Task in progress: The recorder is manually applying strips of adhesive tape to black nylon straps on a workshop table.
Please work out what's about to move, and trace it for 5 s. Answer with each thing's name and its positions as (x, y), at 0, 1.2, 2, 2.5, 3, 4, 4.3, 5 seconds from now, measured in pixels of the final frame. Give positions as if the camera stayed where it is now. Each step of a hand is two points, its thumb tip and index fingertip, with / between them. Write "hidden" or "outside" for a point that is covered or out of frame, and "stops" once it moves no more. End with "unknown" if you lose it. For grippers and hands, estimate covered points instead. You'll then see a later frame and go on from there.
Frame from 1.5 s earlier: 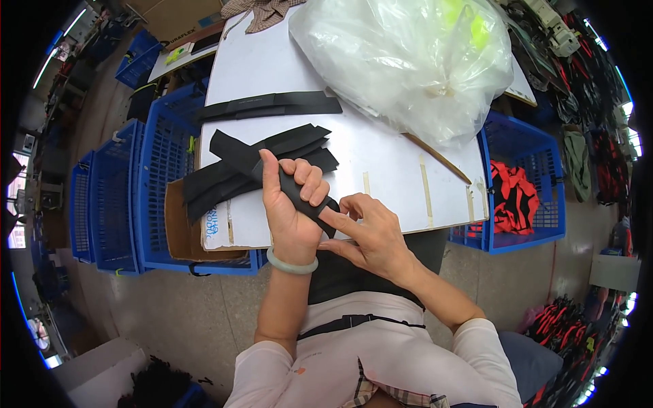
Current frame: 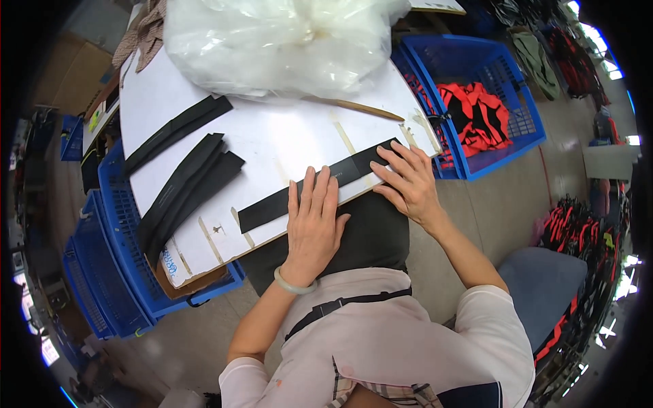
left hand: (342, 218)/(340, 180) (353, 207)/(356, 175) (353, 206)/(354, 177) (351, 203)/(350, 177) (368, 199)/(369, 173) (344, 210)/(352, 175) stops
right hand: (380, 188)/(377, 167) (383, 185)/(378, 170) (384, 185)/(378, 170) (375, 183)/(372, 168) (282, 213)/(276, 201) (390, 154)/(396, 135) (391, 153)/(400, 147) (399, 145)/(408, 144)

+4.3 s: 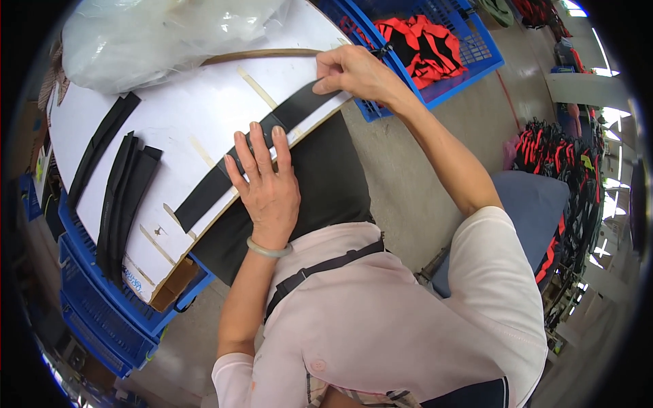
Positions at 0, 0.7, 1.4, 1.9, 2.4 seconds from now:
black nylon strap: (255, 146) (253, 148) (261, 142) (109, 223) (118, 211)
left hand: (283, 169)/(277, 130) (277, 167)/(278, 131) (287, 158)/(280, 128) (129, 227)/(113, 202) (143, 201)/(123, 188)
right hand: (320, 94)/(329, 85) (327, 82)/(338, 79) (335, 76)/(339, 64) (289, 58)/(291, 57) (109, 138)/(103, 131)

